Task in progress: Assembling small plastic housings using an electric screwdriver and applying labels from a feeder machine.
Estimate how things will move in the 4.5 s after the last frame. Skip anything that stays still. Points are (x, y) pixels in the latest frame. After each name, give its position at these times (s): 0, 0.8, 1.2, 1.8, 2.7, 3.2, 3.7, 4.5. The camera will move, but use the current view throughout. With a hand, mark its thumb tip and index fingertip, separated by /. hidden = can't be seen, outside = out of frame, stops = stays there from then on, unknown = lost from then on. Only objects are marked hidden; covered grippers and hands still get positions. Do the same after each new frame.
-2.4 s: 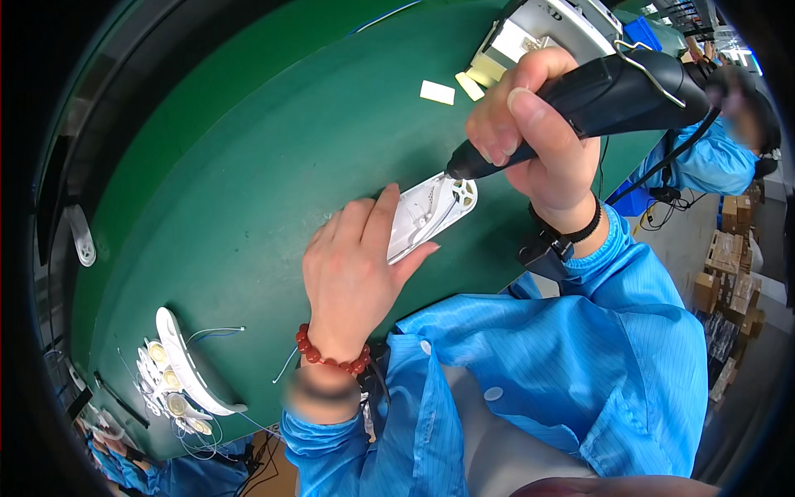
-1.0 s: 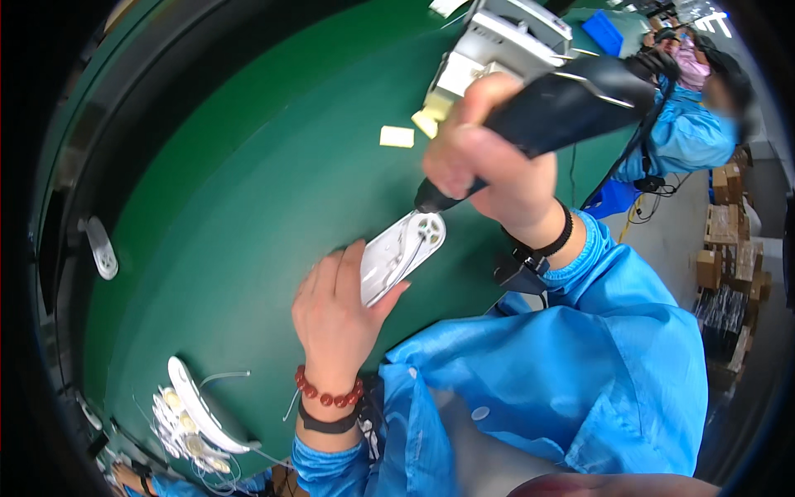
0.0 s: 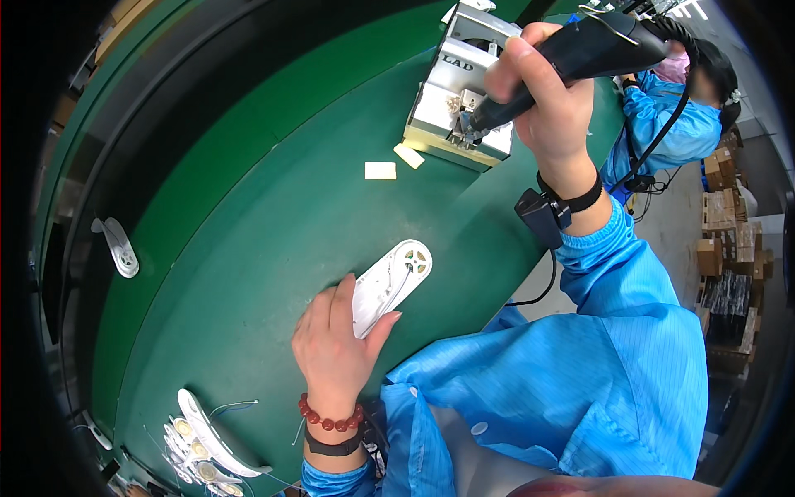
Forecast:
black electric screwdriver: (565, 65) (516, 68) (576, 282) (557, 252) (610, 245) (629, 58) (629, 62) (614, 61)
right hand: (521, 50)/(521, 52) (478, 65)/(485, 80) (506, 297)/(517, 258) (456, 276)/(472, 252) (537, 269)/(539, 225) (577, 24)/(584, 32) (575, 26)/(583, 30) (563, 33)/(566, 41)

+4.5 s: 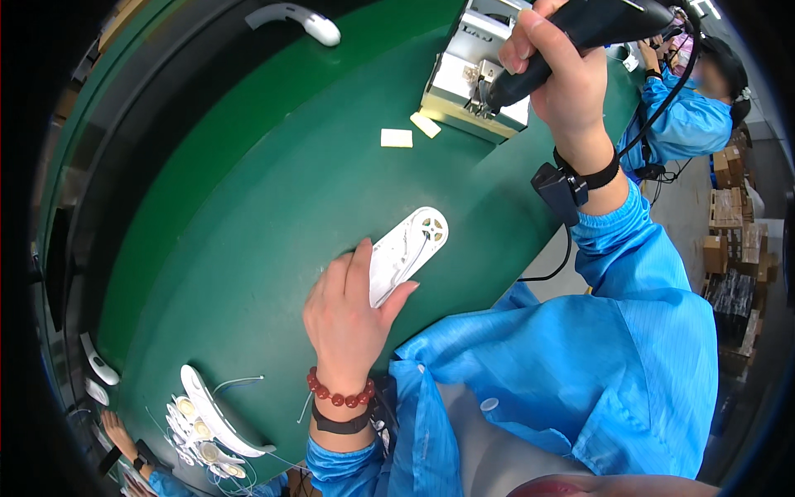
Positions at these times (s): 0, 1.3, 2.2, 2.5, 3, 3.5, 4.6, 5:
black electric screwdriver: (578, 35) (500, 185) (512, 190) (509, 191) (514, 175) (522, 132) (385, 185) (377, 193)
white plastic housing with wire: (397, 261) (393, 263) (392, 262) (391, 262) (388, 264) (380, 251) (248, 117) (248, 117)
white plastic housing with wire: (99, 363) (99, 363) (99, 363) (99, 363) (99, 363) (99, 363) (111, 214) (102, 266)
left hand: (408, 287)/(368, 243) (410, 280)/(368, 240) (408, 281)/(371, 238) (408, 279)/(370, 239) (408, 279)/(369, 240) (385, 277)/(348, 231) (131, 257)/(128, 229) (94, 271)/(80, 269)
right hand: (537, 18)/(541, 25) (440, 229)/(446, 193) (435, 235)/(444, 204) (431, 233)/(439, 206) (428, 225)/(437, 200) (490, 141)/(473, 139) (365, 214)/(368, 212) (349, 212)/(355, 214)

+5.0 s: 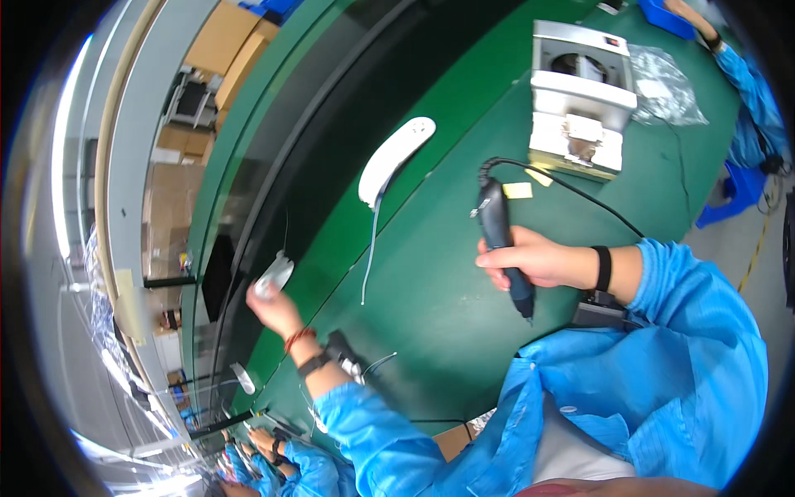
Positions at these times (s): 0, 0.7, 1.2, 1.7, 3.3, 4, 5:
black electric screwdriver: (503, 242) (521, 214) (669, 94) (607, 92) (579, 159) (558, 251) (544, 208)
white plastic housing with wire: (273, 277) (484, 353) (498, 313) (511, 303) (486, 335) (497, 305) (498, 303)
left hand: (268, 285)/(253, 284) (489, 342)/(490, 306) (501, 330)/(485, 284) (519, 316)/(497, 281) (549, 309)/(516, 281) (527, 309)/(495, 279) (526, 307)/(494, 279)
right hand: (479, 261)/(486, 260) (491, 259)/(499, 256) (605, 78)/(619, 88) (562, 84)/(571, 93) (567, 105)/(578, 119) (514, 257)/(519, 247) (506, 215)/(513, 214)

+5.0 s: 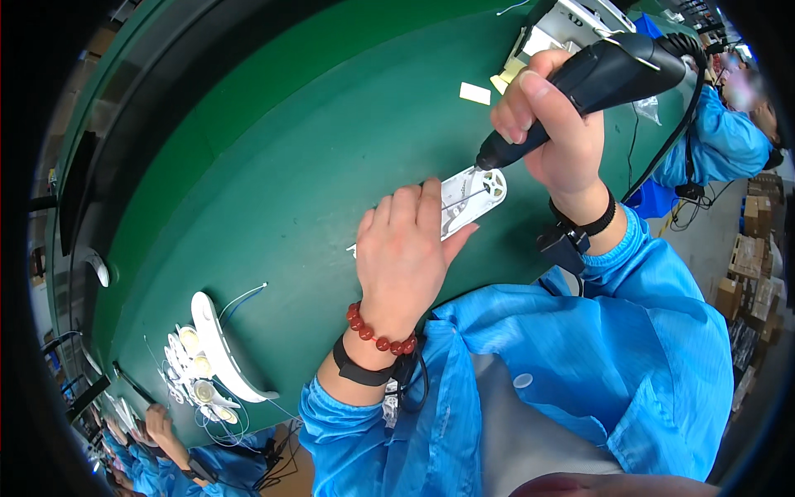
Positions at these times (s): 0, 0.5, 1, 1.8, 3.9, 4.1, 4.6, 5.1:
black electric screwdriver: (584, 89) (569, 72) (581, 87) (660, 39) (652, 35) (658, 43) (600, 110) (599, 127)
left hand: (464, 231)/(433, 185) (466, 228)/(432, 183) (461, 232)/(430, 184) (456, 234)/(432, 184) (456, 233)/(432, 183) (459, 234)/(433, 181) (448, 215)/(433, 200) (437, 216)/(429, 214)
right hand: (527, 81)/(532, 85) (513, 69)/(513, 73) (514, 89)/(515, 85) (626, 14)/(627, 17) (616, 12)/(618, 12) (624, 20)/(624, 17) (571, 91)/(552, 94) (551, 114)/(534, 111)

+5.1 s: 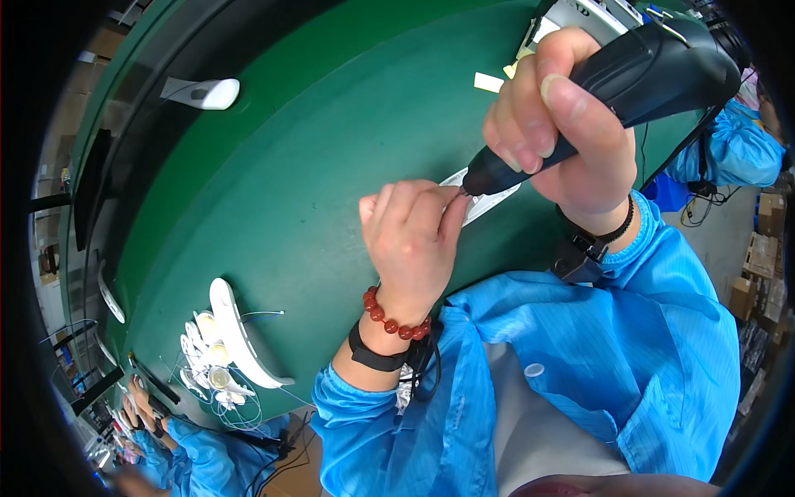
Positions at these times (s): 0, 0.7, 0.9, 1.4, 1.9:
black electric screwdriver: (609, 99) (650, 127) (643, 139) (630, 136) (633, 157)
left hand: (460, 199)/(451, 196) (463, 221)/(439, 166) (457, 219)/(435, 167) stops
right hand: (565, 88)/(550, 87) (589, 125)/(591, 114) (576, 134)/(581, 122) (554, 138)/(564, 129) (544, 152)/(567, 150)

